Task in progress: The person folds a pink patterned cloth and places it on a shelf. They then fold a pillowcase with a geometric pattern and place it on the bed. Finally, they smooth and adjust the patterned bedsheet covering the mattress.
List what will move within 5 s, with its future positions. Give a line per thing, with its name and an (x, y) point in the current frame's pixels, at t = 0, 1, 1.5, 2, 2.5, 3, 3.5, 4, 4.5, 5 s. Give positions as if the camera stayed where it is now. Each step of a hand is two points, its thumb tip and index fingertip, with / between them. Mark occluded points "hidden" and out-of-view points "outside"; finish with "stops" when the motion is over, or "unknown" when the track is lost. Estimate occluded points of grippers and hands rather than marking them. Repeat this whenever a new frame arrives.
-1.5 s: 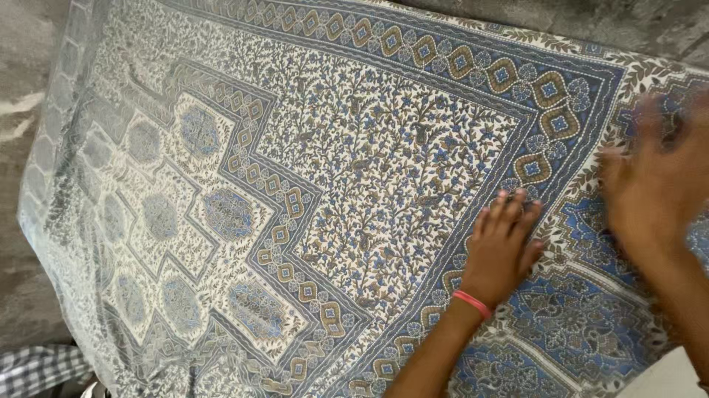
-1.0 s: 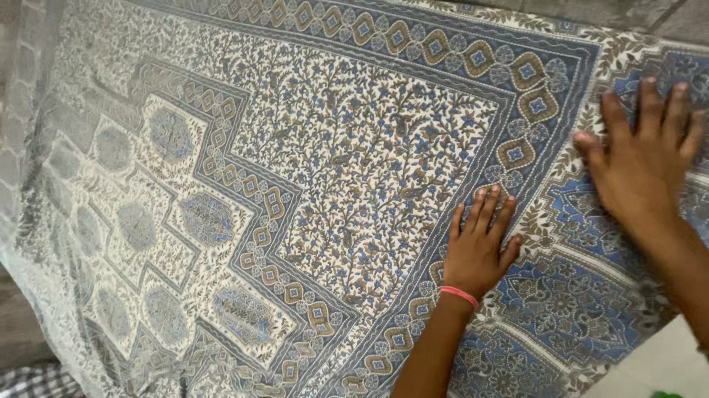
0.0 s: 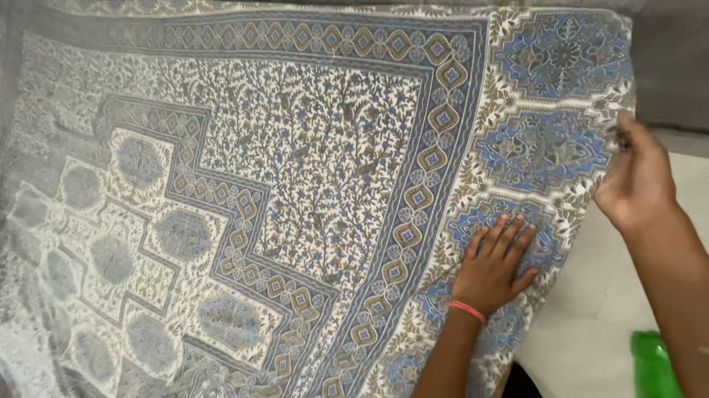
blue-grey patterned bedsheet: (260, 216) (279, 211) (278, 250) (251, 293) (235, 322) (226, 348) (227, 332) (215, 368) (220, 393) outside
left hand: (536, 271)/(530, 227) (541, 261)/(535, 221) (538, 267)/(534, 227) outside/(468, 380) outside outside/(461, 394) outside outside outside outside
right hand: (623, 114)/(604, 106) (653, 47)/(653, 56) (614, 206)/(591, 216) (549, 302)/(549, 293) (588, 367)/(596, 366) (494, 386)/(516, 363) (455, 394)/(479, 360) outside outside outside

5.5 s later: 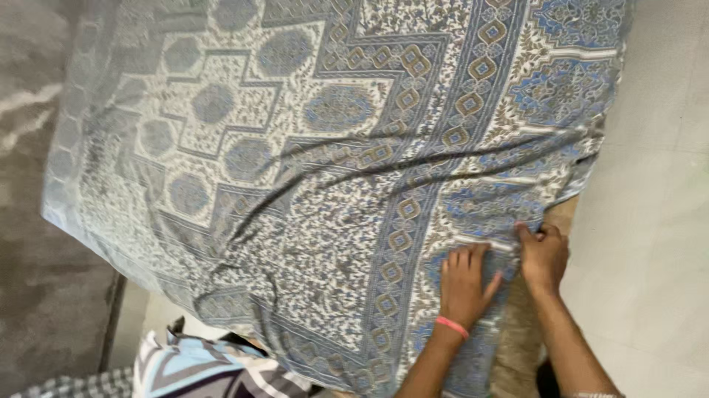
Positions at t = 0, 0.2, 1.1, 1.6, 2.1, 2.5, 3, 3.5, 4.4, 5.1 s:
blue-grey patterned bedsheet: (327, 144) (322, 149) (318, 148) (308, 146) (293, 174) (282, 189) (289, 200) (270, 214) (249, 242) (253, 239)
left hand: (501, 274)/(485, 245) (485, 300)/(481, 283) (444, 305)/(454, 305) (401, 309)/(401, 278) outside/(387, 363) outside/(398, 379) outside/(337, 379) outside (276, 352)/(289, 345) (285, 375)/(280, 360)
right hand: (520, 227)/(534, 233) (522, 235)/(530, 243) (554, 297)/(568, 275) (435, 300)/(461, 280) (432, 373)/(439, 365) (448, 363)/(442, 352) outside outside/(398, 393) outside/(366, 397) outside

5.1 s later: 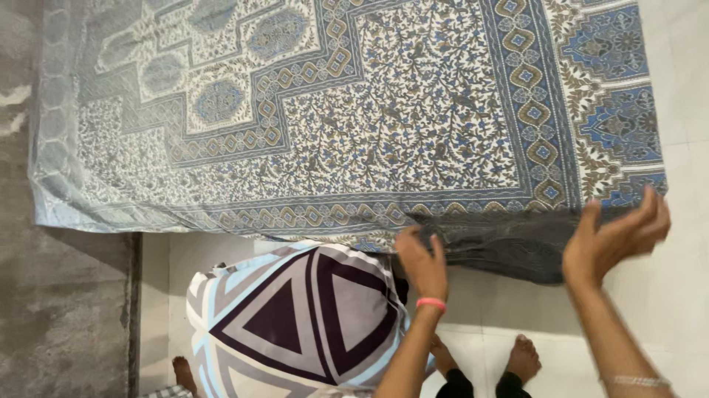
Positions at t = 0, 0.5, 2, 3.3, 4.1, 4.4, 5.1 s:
blue-grey patterned bedsheet: (327, 105) (326, 102) (319, 117) (260, 113) (234, 120) (211, 125) (149, 154)
left hand: (437, 239)/(421, 228) (507, 231)/(494, 191) (458, 230)/(465, 193) (315, 232)/(300, 208) (268, 220)/(256, 192) (238, 229)/(235, 203) (168, 226)/(156, 206)
right hand: (590, 215)/(643, 200) (648, 191)/(650, 188) (503, 221)/(517, 185) (354, 230)/(363, 202) (309, 205)/(323, 177) (253, 224)/(256, 195) (201, 227)/(207, 220)

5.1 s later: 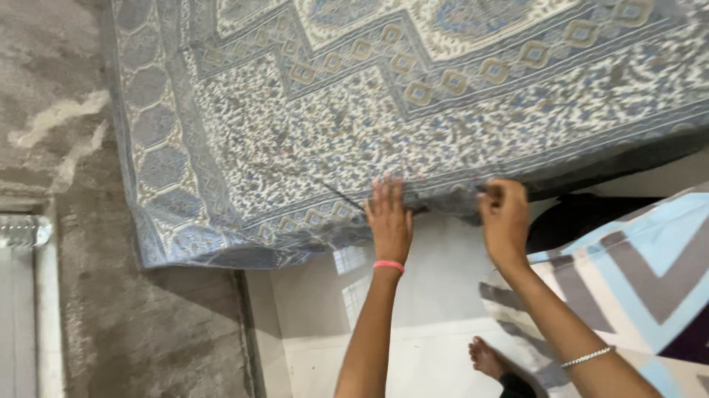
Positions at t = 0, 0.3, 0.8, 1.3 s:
blue-grey patterned bedsheet: (382, 99) (365, 125) (332, 121) (273, 129)
left hand: (407, 212)/(399, 181) (375, 225)/(356, 201) (332, 230)/(319, 203) (290, 226)/(274, 204)
right hand: (481, 199)/(492, 185) (453, 202)/(477, 198) (353, 211)/(354, 183) (317, 196)/(322, 174)

